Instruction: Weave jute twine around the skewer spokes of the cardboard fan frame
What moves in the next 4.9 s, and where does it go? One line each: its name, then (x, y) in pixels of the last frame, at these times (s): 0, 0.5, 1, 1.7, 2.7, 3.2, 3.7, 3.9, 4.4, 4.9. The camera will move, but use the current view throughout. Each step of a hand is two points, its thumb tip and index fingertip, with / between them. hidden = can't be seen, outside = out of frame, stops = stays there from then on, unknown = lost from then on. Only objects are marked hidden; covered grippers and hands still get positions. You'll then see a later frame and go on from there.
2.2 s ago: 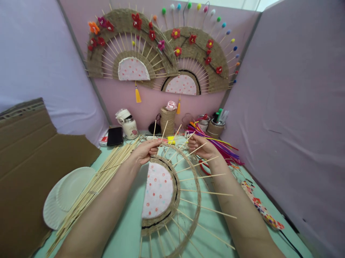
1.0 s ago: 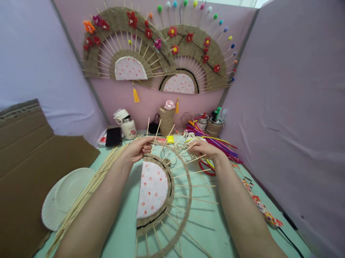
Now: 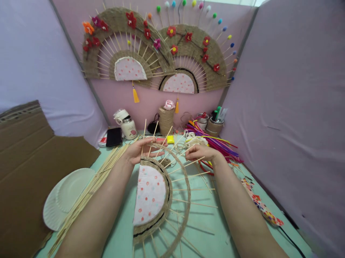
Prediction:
cardboard fan frame with skewer spokes: (164, 196) (163, 195) (162, 193) (160, 183) (167, 180) (178, 176) (175, 154) (173, 152) (154, 147) (147, 149)
jute twine: (185, 154) (186, 149) (189, 136) (181, 150) (177, 146) (184, 140) (196, 126) (197, 125) (197, 131) (202, 125)
left hand: (155, 140)/(155, 141) (152, 138)/(153, 140) (149, 138)/(150, 138) (139, 132)/(139, 133) (146, 138)/(149, 143) (151, 147)/(150, 149) (159, 148)/(160, 135) (163, 143)/(159, 134) (142, 136)/(138, 128) (136, 137)/(131, 127)
right hand: (186, 159)/(188, 161) (188, 153)/(188, 155) (191, 137)/(192, 137) (183, 153)/(183, 154) (177, 150)/(174, 147) (185, 140)/(183, 140) (196, 124)/(190, 127) (198, 123)/(192, 127) (199, 134)/(196, 133) (204, 126)/(202, 127)

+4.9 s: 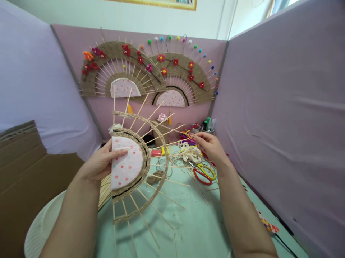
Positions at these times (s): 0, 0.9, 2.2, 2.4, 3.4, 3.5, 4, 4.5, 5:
cardboard fan frame with skewer spokes: (142, 163) (145, 158) (132, 152) (132, 151) (134, 147) (134, 147) (130, 144) (119, 138) (123, 137)
jute twine: (192, 137) (177, 156) (187, 143) (184, 147) (170, 157) (170, 156) (171, 154) (178, 143) (171, 157)
left hand: (131, 151)/(126, 142) (132, 148)/(128, 139) (120, 144)/(113, 135) (120, 144)/(112, 135) (120, 142)/(114, 133) (120, 142)/(114, 132) (117, 141)/(109, 133) (107, 138)/(95, 130) (111, 137)/(101, 132)
right hand: (194, 137)/(193, 138) (180, 157)/(178, 160) (189, 145)/(187, 145) (187, 149)/(184, 150) (174, 157)/(171, 158) (174, 157)/(171, 159) (176, 154)/(173, 156) (180, 145)/(178, 145) (174, 156)/(172, 159)

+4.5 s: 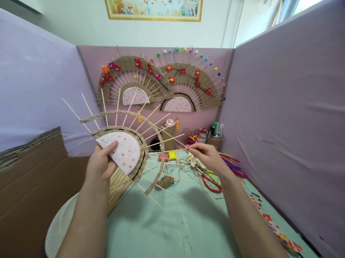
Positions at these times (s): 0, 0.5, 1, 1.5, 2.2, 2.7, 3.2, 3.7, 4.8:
cardboard fan frame with skewer spokes: (131, 143) (135, 141) (139, 141) (144, 142) (141, 136) (130, 136) (139, 136) (144, 137) (121, 129)
jute twine: (187, 148) (180, 161) (175, 164) (179, 161) (181, 149) (188, 147) (187, 160) (179, 169) (164, 169)
left hand: (121, 142)/(111, 134) (124, 141)/(116, 136) (128, 144)/(123, 137) (135, 144)/(130, 139) (137, 144)/(131, 137) (129, 143)/(122, 136) (135, 144)/(129, 135) (140, 145)/(134, 137) (126, 141)/(113, 132)
right hand: (189, 149)/(186, 150) (183, 160)/(181, 163) (175, 161)/(171, 147) (176, 155)/(174, 141) (183, 153)/(177, 147) (193, 149)/(189, 148) (191, 161)/(187, 164) (183, 171)/(180, 176) (166, 170)/(163, 175)

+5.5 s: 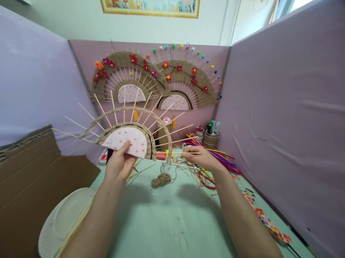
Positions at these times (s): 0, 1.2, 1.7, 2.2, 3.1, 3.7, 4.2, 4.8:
cardboard fan frame with skewer spokes: (132, 133) (148, 138) (146, 137) (145, 138) (133, 141) (136, 144) (145, 140) (151, 141)
jute twine: (181, 155) (179, 154) (177, 157) (178, 156) (177, 153) (174, 154) (182, 150) (184, 152)
left hand: (129, 142)/(123, 134) (144, 147)/(139, 138) (156, 151)/(153, 141) (160, 156)/(165, 147) (154, 150)/(154, 148) (158, 153)/(159, 150) (161, 161)/(166, 147) (163, 168)/(175, 158)
right hand: (182, 155)/(184, 159) (177, 148)/(179, 149) (181, 145)/(184, 149) (173, 149)/(175, 152) (176, 146)/(175, 148) (172, 150)/(172, 153) (183, 152)/(183, 148) (180, 155)/(175, 155)

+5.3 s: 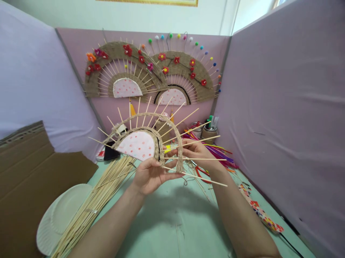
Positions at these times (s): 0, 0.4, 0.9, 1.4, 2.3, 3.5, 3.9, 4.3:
cardboard fan frame with skewer spokes: (146, 137) (144, 136) (149, 135) (138, 129) (155, 135) (156, 138) (164, 143) (161, 144)
jute twine: (181, 146) (182, 146) (184, 144) (201, 135) (188, 136) (201, 134) (192, 135) (194, 136)
left hand: (161, 165)/(172, 152) (160, 164)/(172, 152) (157, 165)/(173, 155) (149, 159)/(159, 148) (151, 166)/(166, 157) (146, 170)/(161, 162) (151, 176)/(167, 168) (145, 175)/(159, 173)
right hand: (177, 149)/(173, 150) (180, 147)/(180, 151) (185, 147)/(187, 146) (206, 133)/(207, 133) (192, 135)/(194, 134) (206, 130)/(207, 129) (195, 133)/(198, 131) (199, 132)/(199, 130)

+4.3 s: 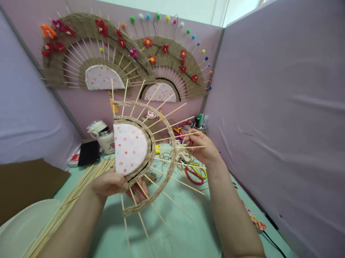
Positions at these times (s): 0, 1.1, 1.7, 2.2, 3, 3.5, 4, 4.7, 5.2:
cardboard fan frame with skewer spokes: (146, 150) (144, 153) (149, 155) (152, 165) (143, 166) (142, 171) (145, 176) (147, 182) (150, 185)
jute twine: (184, 139) (191, 140) (181, 138) (179, 140) (188, 138) (192, 137) (178, 141) (174, 141) (179, 138)
left hand: (125, 190)/(143, 185) (117, 192)/(136, 188) (128, 170)/(141, 162) (136, 159)/(141, 150) (129, 159)/(133, 149) (128, 163)/(133, 153) (130, 166)/(136, 154) (138, 159)/(141, 157) (143, 161)/(145, 161)
right hand: (189, 135)/(190, 132) (195, 138)/(198, 135) (180, 138)/(183, 134) (179, 139)/(182, 137) (189, 137)/(191, 135) (196, 134)/(198, 133) (181, 138)/(184, 136) (174, 142)/(176, 140) (182, 140)/(183, 137)

